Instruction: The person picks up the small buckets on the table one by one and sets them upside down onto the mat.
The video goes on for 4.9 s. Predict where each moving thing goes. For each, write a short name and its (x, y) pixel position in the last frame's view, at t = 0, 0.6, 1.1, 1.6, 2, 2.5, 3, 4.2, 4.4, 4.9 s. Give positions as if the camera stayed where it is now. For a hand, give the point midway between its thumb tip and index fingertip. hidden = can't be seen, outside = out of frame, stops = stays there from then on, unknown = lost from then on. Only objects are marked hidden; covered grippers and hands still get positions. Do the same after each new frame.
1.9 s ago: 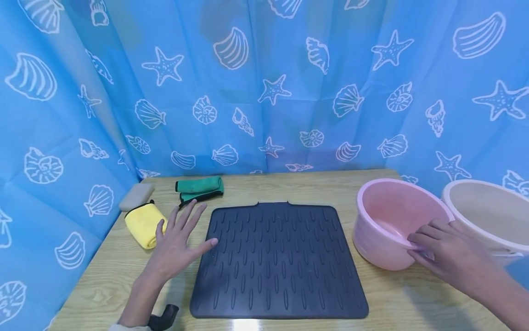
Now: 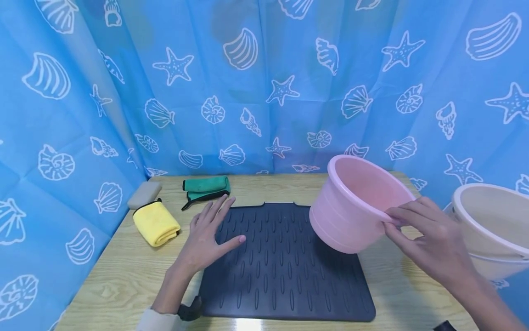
pink plastic bucket: (360, 204) (349, 204) (338, 203) (330, 204) (322, 204) (314, 204) (308, 204) (287, 203) (279, 201) (242, 198)
right hand: (384, 217) (373, 214) (365, 213) (358, 211) (351, 211) (344, 211) (338, 210) (320, 217) (322, 215) (334, 220)

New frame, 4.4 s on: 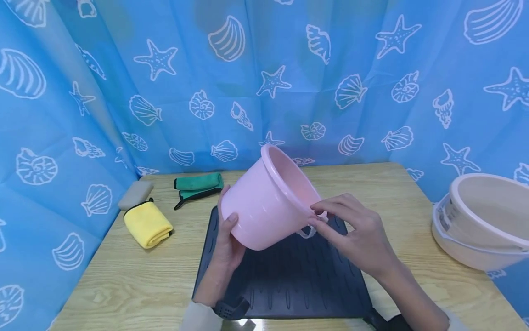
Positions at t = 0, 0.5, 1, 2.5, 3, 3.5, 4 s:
pink plastic bucket: (269, 200) (233, 197) (209, 197) (164, 205) (163, 206) (167, 209) (172, 210)
left hand: (238, 197) (204, 196) (183, 194) (144, 196) (141, 196) (148, 194) (159, 193)
right hand: (314, 214) (326, 218) (334, 225) (339, 242) (339, 252) (340, 267) (340, 274)

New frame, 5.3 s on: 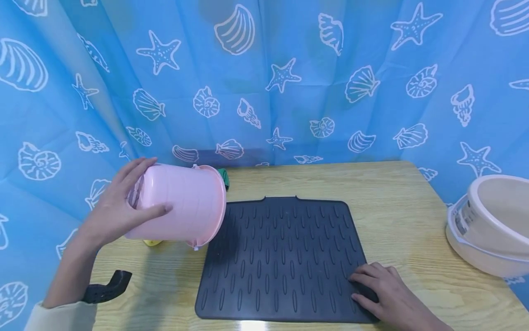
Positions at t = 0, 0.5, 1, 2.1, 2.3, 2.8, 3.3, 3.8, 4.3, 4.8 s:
pink plastic bucket: (178, 204) (195, 203) (213, 205) (231, 207) (234, 208) stops
left hand: (172, 181) (193, 180) (211, 178) (243, 177) (248, 178) (261, 183) (265, 185) (268, 183) (266, 193) (275, 216)

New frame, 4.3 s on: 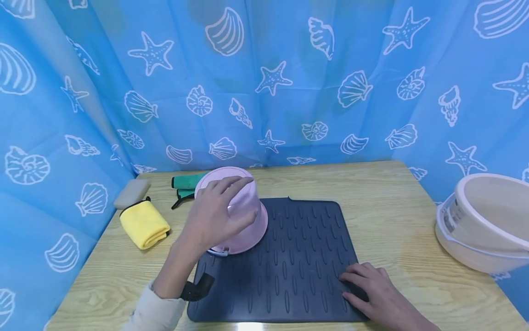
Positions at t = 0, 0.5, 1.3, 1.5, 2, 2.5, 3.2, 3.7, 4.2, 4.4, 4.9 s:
cream plastic bucket: (485, 223) (485, 223) (485, 223) (485, 223) (485, 223) (485, 223) (485, 223) (485, 223) (503, 227) (502, 226) (485, 221)
left hand: (258, 194) (267, 216) (285, 253) (287, 258) (290, 267) (290, 274) stops
right hand: (340, 282) (340, 282) (340, 283) (340, 282) (340, 282) (354, 270) (418, 223) (461, 215) (495, 226) (499, 228) (488, 224)

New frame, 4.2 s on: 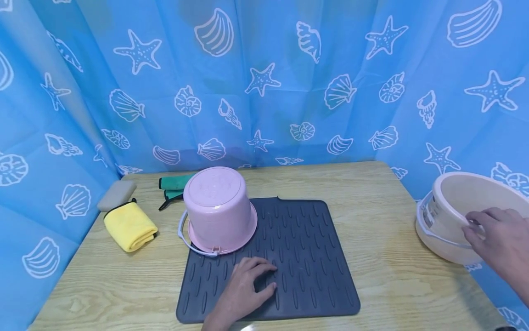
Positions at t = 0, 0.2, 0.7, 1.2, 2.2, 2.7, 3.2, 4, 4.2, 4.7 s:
cream plastic bucket: (474, 219) (472, 218) (459, 214) (441, 205) (413, 197) (401, 195) (388, 193) (370, 193) (366, 192) (352, 192)
right hand: (467, 220) (471, 221) (461, 218) (446, 214) (422, 210) (412, 208) (399, 206) (385, 205) (380, 204) (369, 204)

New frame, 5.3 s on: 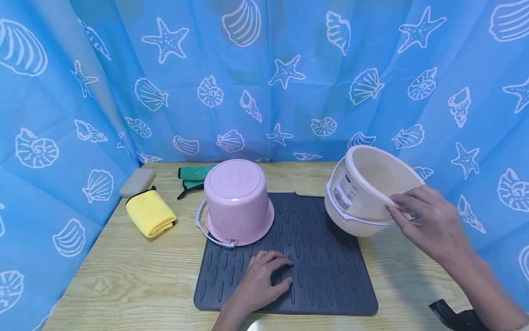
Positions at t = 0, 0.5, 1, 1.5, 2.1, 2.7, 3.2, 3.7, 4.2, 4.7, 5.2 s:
cream plastic bucket: (374, 191) (369, 190) (362, 189) (359, 187) (356, 184) (353, 182) (354, 182) (350, 182) (347, 182) (346, 183) (342, 182)
left hand: (296, 267) (296, 267) (293, 255) (293, 235) (298, 212) (303, 191) (306, 183) (311, 176) (311, 173) (315, 172) (312, 168)
right hand: (388, 203) (388, 198) (386, 199) (389, 196) (390, 190) (391, 188) (394, 189) (390, 190) (387, 191) (384, 193) (379, 200)

